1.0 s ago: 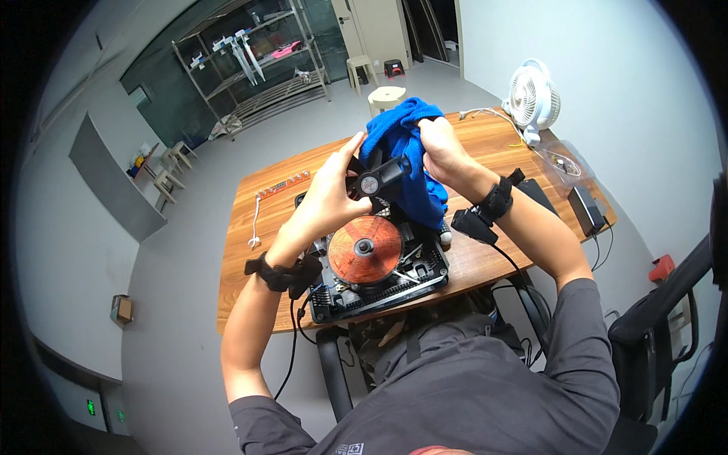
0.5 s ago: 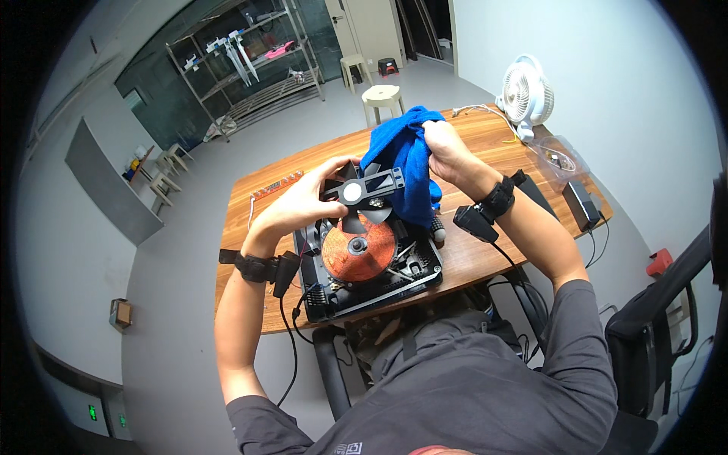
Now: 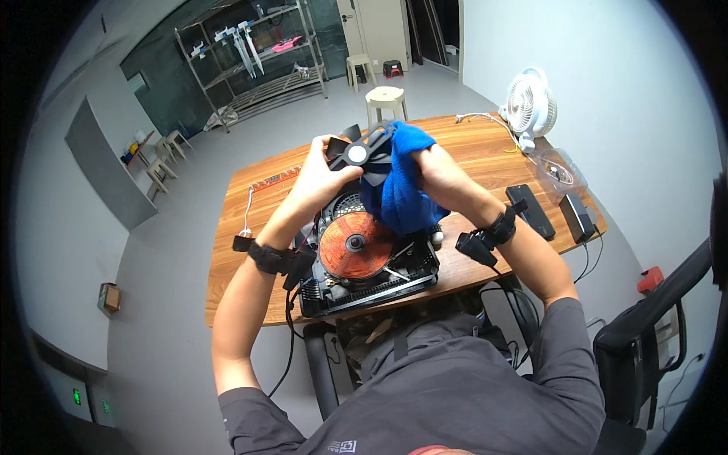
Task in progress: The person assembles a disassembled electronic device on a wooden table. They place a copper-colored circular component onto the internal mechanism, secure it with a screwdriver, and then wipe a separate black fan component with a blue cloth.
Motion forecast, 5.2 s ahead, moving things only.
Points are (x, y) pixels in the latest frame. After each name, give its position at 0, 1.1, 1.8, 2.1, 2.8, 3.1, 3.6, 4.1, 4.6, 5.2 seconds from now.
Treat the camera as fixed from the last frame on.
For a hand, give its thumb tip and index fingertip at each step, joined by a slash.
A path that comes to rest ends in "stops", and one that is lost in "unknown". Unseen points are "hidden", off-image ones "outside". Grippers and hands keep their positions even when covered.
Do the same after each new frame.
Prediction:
blue cloth: (402, 182) (404, 184) (401, 195) (401, 193) (400, 188) (387, 192) (397, 198) (390, 196) (398, 196) (397, 191)
left hand: (358, 169)/(343, 144) (351, 171)/(330, 162) (363, 184)/(346, 180) (361, 179)/(345, 178) (353, 178)/(339, 174) (357, 175)/(345, 173) (353, 180)/(340, 175) (363, 189)/(346, 201) (354, 192)/(331, 160) (350, 174)/(325, 133)
right hand: (402, 140)/(387, 140) (408, 142)/(395, 149) (396, 154)/(384, 148) (385, 165)/(378, 154) (393, 157)/(384, 147) (370, 170)/(363, 162) (378, 175)/(366, 161) (375, 172)/(362, 160) (381, 172)/(370, 167) (382, 162)/(370, 149)

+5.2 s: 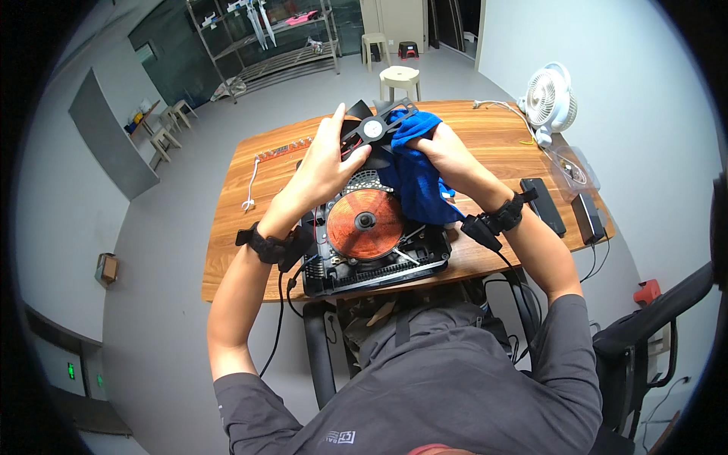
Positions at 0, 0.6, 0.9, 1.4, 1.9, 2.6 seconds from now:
black cooling fan with bracket: (373, 129) (363, 128) (368, 110) (387, 119) (347, 108) (359, 144)
blue cloth: (414, 171) (427, 153) (410, 164) (416, 172) (473, 128) (479, 182)
left hand: (365, 150)/(342, 105) (358, 147)/(339, 106) (369, 131)/(338, 99) (382, 137)/(354, 104) (344, 126)/(316, 98) (351, 159)/(334, 127)
right hand: (401, 140)/(389, 125) (433, 105)/(416, 108) (407, 123)/(388, 118) (399, 142)/(391, 125) (487, 89)/(479, 84) (468, 174)/(462, 165)

